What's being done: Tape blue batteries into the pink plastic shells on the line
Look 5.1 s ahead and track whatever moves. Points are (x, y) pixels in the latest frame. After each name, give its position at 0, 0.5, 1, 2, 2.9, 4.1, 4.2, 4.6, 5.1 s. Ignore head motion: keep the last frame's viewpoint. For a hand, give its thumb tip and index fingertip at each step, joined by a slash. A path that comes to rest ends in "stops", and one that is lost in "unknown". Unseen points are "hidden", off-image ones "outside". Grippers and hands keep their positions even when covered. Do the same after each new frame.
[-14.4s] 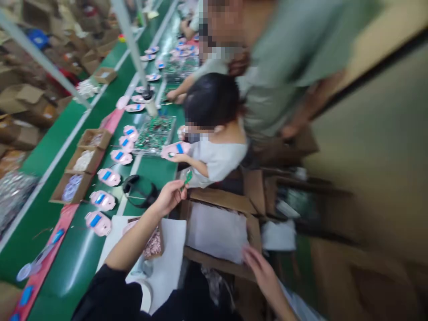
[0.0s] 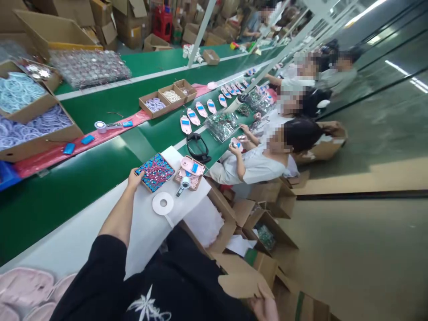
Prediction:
small cardboard box of blue batteries: (156, 172) (157, 177) (158, 172) (165, 170) stops
white tape roll: (163, 203) (163, 203) (163, 203) (166, 207) (163, 166) stops
pink plastic shell: hidden hidden hidden hidden hidden outside outside (65, 255) (69, 240)
pink plastic shell: hidden hidden hidden hidden hidden outside (82, 269) (100, 219) (115, 206)
left hand: (144, 170)/(139, 167) (139, 261)/(134, 258) (153, 179)/(150, 178) (144, 274)/(143, 263) outside outside outside (53, 265)/(61, 258) (76, 254)/(83, 243)

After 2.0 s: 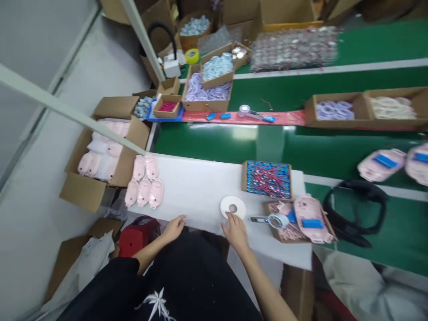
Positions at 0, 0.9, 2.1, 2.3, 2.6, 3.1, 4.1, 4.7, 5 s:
white tape roll: (233, 208) (269, 175) stops
pink plastic shell: hidden hidden (105, 176) (136, 178) (168, 167) (174, 162) (166, 168) stops
pink plastic shell: hidden hidden (131, 172) (169, 180) (191, 167) (203, 168) (179, 167) stops
left hand: (183, 222)/(187, 216) (145, 238)/(145, 240) (102, 184)/(106, 184) (132, 184)/(136, 186) (163, 166)/(166, 166) (171, 171)/(176, 170) (162, 177)/(166, 171) (92, 165)/(87, 163) (92, 168)/(86, 163)
right hand: (226, 221)/(227, 212) (209, 188)/(212, 186) (131, 177)/(138, 178) (164, 185)/(171, 185) (194, 181)/(192, 175) (200, 174)/(200, 171) (177, 176)/(177, 174) (108, 168)/(111, 164) (102, 162)/(109, 155)

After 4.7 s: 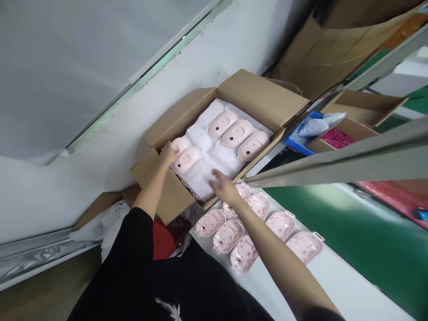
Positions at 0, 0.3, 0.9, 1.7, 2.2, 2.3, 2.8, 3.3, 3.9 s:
pink plastic shell: (179, 145) (177, 148) (183, 162) (326, 269) (329, 282) (328, 286) (321, 289) (317, 259) (317, 259)
pink plastic shell: (186, 160) (186, 159) (278, 243) outside outside outside outside (354, 295) (371, 305)
left hand: (179, 150)/(173, 142) (173, 148)/(168, 138) (182, 176)/(182, 171) (318, 275)/(330, 276) (320, 300)/(325, 303) (319, 305)/(326, 308) (327, 305)/(324, 299) (321, 274)/(326, 271) (252, 207)/(245, 190)
right hand: (209, 180)/(210, 172) (191, 152)/(200, 146) (292, 271)/(289, 266) outside outside outside outside (342, 305)/(351, 294) (320, 279)/(325, 268)

